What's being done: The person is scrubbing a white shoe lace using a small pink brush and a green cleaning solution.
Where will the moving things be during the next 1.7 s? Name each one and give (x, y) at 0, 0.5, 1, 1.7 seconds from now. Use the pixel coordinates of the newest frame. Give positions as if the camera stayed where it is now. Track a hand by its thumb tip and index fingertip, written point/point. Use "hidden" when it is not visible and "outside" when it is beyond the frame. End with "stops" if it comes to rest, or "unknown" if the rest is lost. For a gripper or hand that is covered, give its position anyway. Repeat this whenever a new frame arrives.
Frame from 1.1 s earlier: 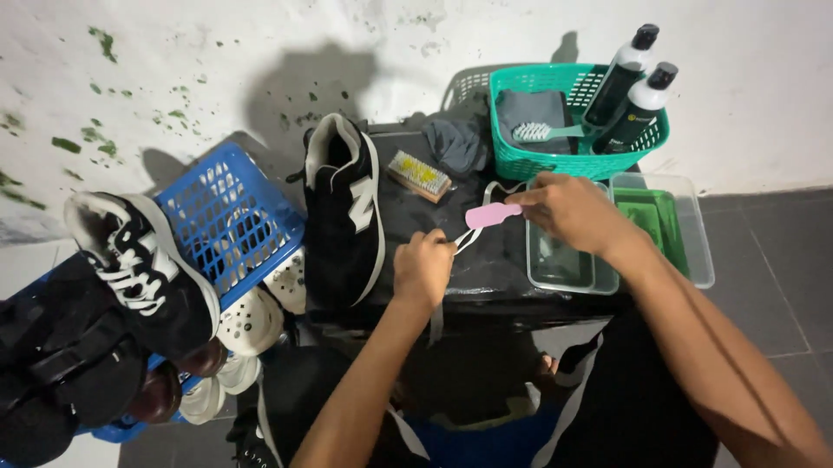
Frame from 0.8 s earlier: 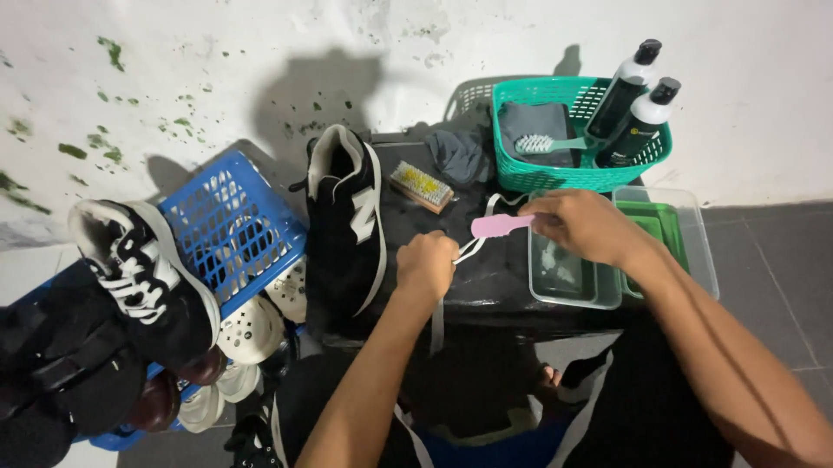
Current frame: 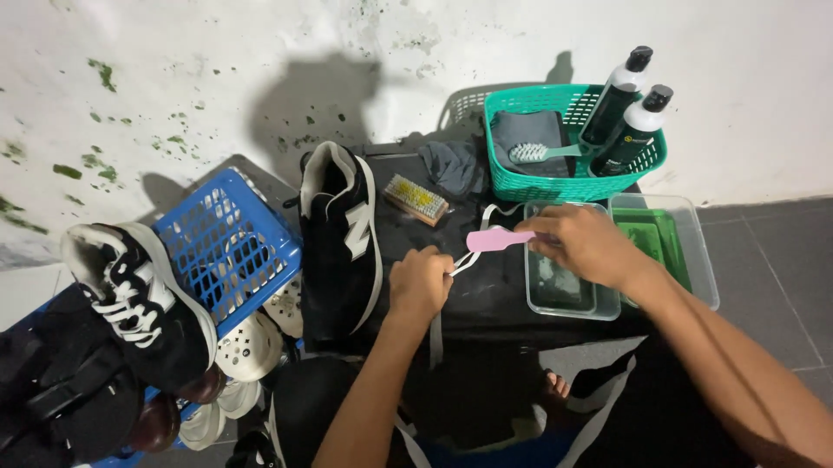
left hand: (444, 280)/(449, 277) (443, 268)/(441, 259) (449, 271)/(449, 267) (446, 266)/(444, 270)
right hand: (533, 244)/(522, 236) (526, 228)/(515, 220) (524, 229)/(510, 223) (521, 230)/(519, 222)

